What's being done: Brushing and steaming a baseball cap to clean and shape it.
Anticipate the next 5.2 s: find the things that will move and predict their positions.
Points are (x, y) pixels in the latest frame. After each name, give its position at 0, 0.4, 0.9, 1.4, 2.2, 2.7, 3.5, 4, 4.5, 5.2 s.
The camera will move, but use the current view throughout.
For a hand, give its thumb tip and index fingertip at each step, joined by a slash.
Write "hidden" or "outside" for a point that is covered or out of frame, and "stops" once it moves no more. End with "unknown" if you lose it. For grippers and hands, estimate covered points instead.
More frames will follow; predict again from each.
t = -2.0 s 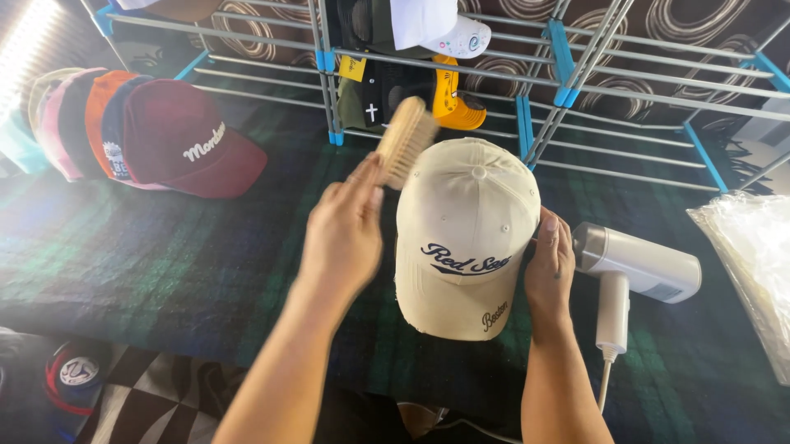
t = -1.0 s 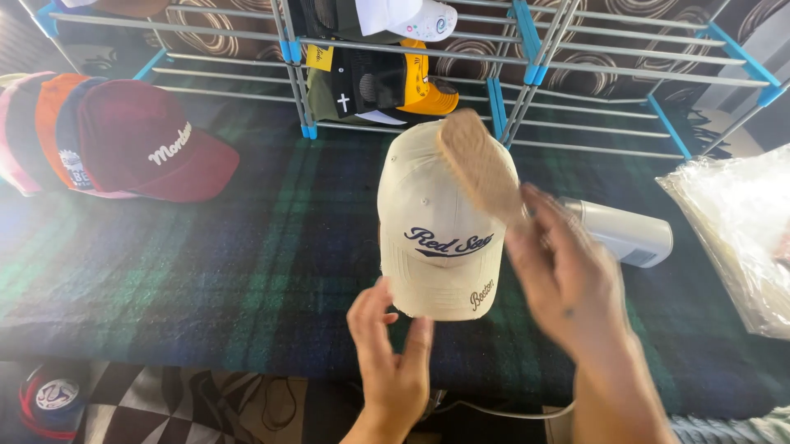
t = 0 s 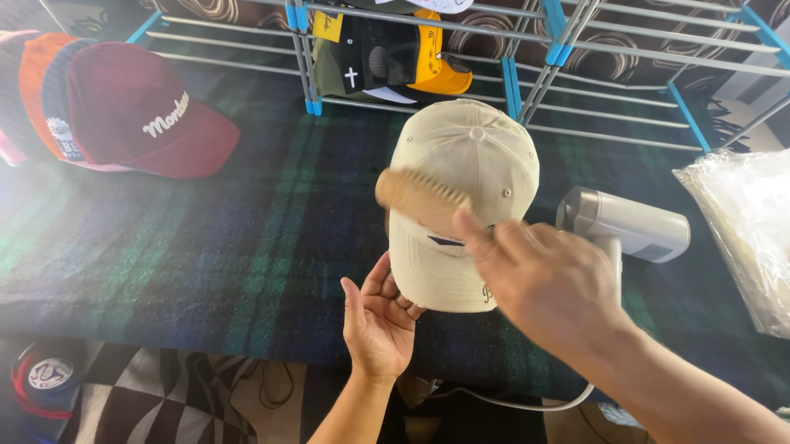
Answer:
wooden bristle brush: (428, 205) (412, 254) (492, 121) (466, 146) (471, 247) (472, 267) (524, 255) (553, 218) (537, 243) (521, 138)
right hand: (503, 241)/(464, 210) (477, 287)/(437, 259) (535, 170)/(534, 126) (517, 196)/(503, 152) (517, 269)/(541, 289) (517, 296)/(514, 267) (539, 305)/(546, 272) (538, 278)/(557, 241) (541, 280)/(545, 265) (561, 187)/(559, 154)

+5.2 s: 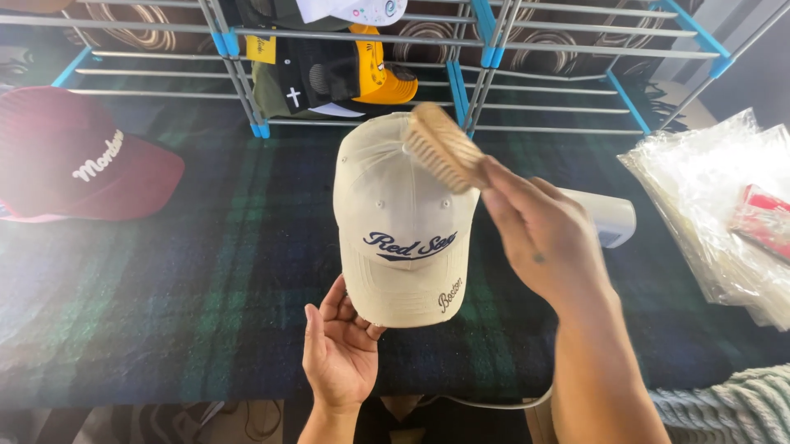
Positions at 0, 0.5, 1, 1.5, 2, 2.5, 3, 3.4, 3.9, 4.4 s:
wooden bristle brush: (448, 150) (448, 139) (542, 143) (532, 196) (476, 234) (401, 283) (380, 273) (355, 254) (358, 279) (413, 236)
right hand: (491, 196)/(487, 162) (491, 182)/(484, 154) (547, 209)/(569, 172) (539, 254)/(551, 218) (505, 272)/(505, 251) (452, 292)/(421, 288) (445, 291)/(397, 279) (431, 283)/(372, 266) (413, 306)/(368, 290) (478, 246)/(444, 243)

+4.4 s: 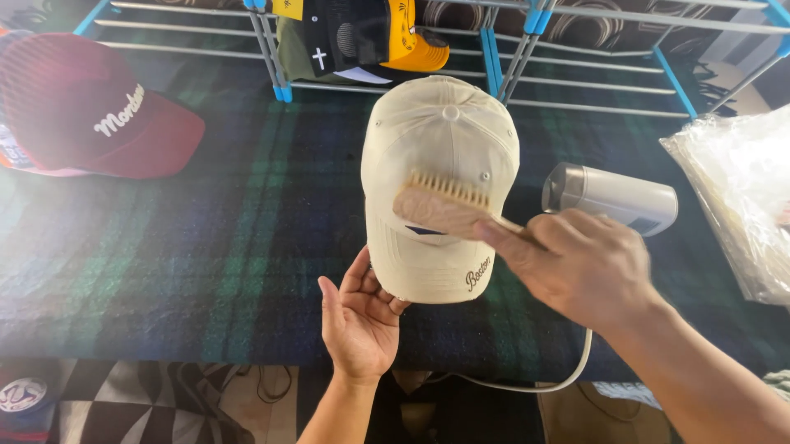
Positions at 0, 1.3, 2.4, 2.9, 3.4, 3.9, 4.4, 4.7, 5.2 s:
wooden bristle brush: (447, 210) (464, 257) (516, 259) (545, 245) (520, 260) (440, 310) (377, 290) (396, 255) (419, 318)
left hand: (319, 281)/(371, 249) (315, 285)/(367, 251) (318, 283)/(368, 251) (319, 280)/(370, 249) (320, 281)/(370, 252) (316, 280)/(370, 248) (299, 287)/(361, 248) (298, 287)/(353, 247) (298, 287)/(352, 248)
right hand: (515, 224)/(481, 218) (504, 288)/(491, 275) (528, 317)/(533, 296) (558, 298)/(563, 274) (539, 320)/(549, 285) (472, 366)/(470, 328) (430, 324)/(408, 289) (456, 285)/(430, 251) (481, 342)/(457, 313)

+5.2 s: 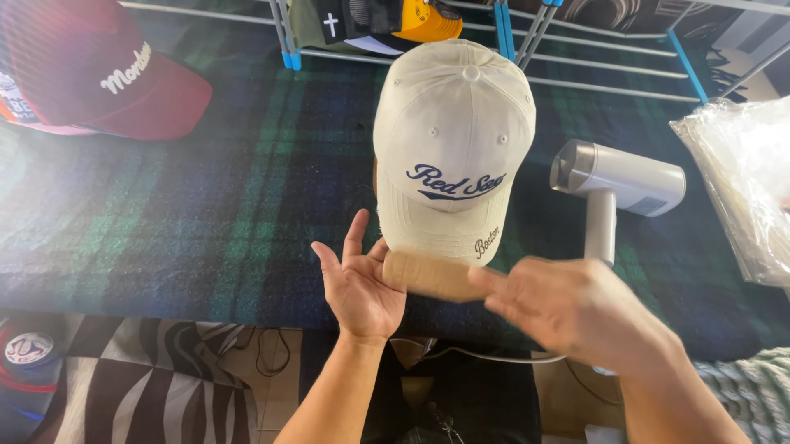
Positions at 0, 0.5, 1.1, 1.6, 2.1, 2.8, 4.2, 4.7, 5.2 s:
wooden bristle brush: (436, 276) (444, 231) (491, 273) (482, 242) (560, 185) (492, 217) (581, 146) (541, 127) (537, 146)
left hand: (312, 247)/(366, 213) (313, 251)/(365, 216) (321, 243)/(375, 213) (383, 240)/(385, 218) stops
right hand: (496, 302)/(476, 271) (491, 265)/(480, 255) (530, 319)/(527, 295) (523, 276)/(523, 244) (604, 206)/(598, 178) (546, 238)/(552, 217) (577, 213)/(581, 187) (556, 142)/(550, 146) (552, 159)/(539, 158)

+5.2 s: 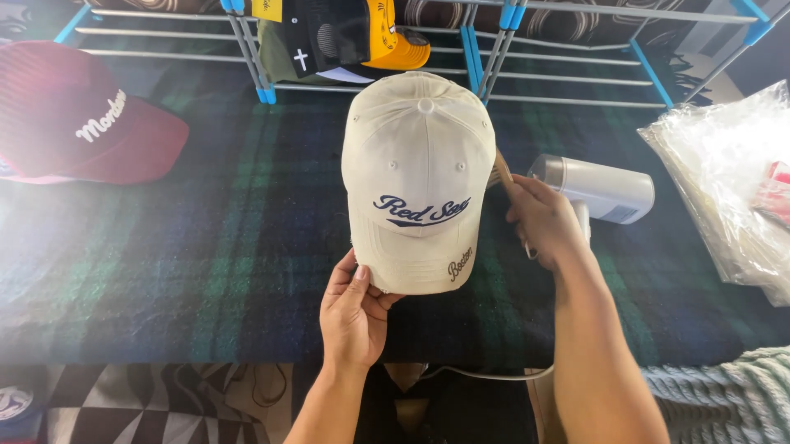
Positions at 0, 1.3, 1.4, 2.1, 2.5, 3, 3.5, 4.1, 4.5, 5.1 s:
wooden bristle brush: (501, 169) (528, 90) (511, 127) (536, 146) (462, 86) (453, 77) (505, 143) (530, 108) (526, 168) (452, 65)
right hand: (516, 182)/(506, 179) (559, 130)/(541, 123) (545, 177)/(538, 159) (552, 211)/(551, 188) (503, 111)/(486, 117) (489, 92)/(480, 100) (526, 158)/(520, 158) (541, 153)/(535, 145) (528, 233)/(524, 207) (499, 78)/(486, 70)

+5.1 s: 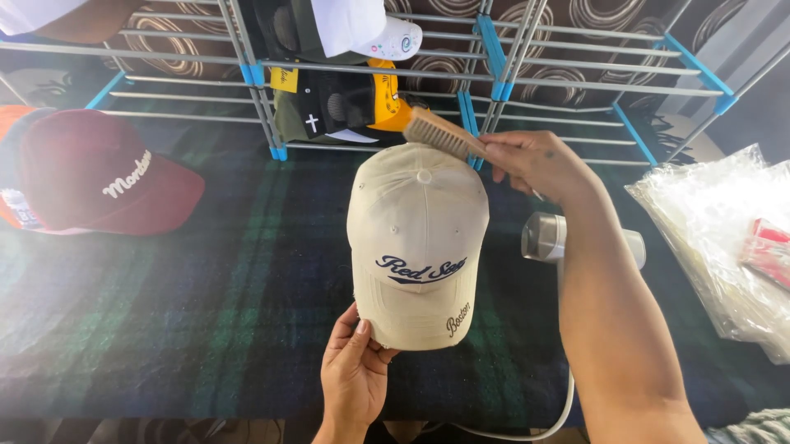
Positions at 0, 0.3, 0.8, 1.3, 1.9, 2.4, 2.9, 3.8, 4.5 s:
wooden bristle brush: (447, 137) (494, 144) (376, 130) (422, 139) (434, 154) (390, 122) (397, 129) (414, 144) (389, 117)
left hand: (362, 324)/(363, 303) (339, 317)/(333, 296) (393, 208)/(371, 155) (391, 149)/(393, 145) (388, 157)/(408, 147) (359, 126)/(364, 128) (387, 160)/(380, 166) (368, 160)/(384, 143) (346, 145)/(350, 120)
right hand: (489, 150)/(477, 141) (528, 158)/(519, 155) (400, 255)/(401, 215) (493, 203)/(489, 196) (495, 204)/(492, 194) (491, 203)/(484, 178) (489, 200)/(477, 181) stops

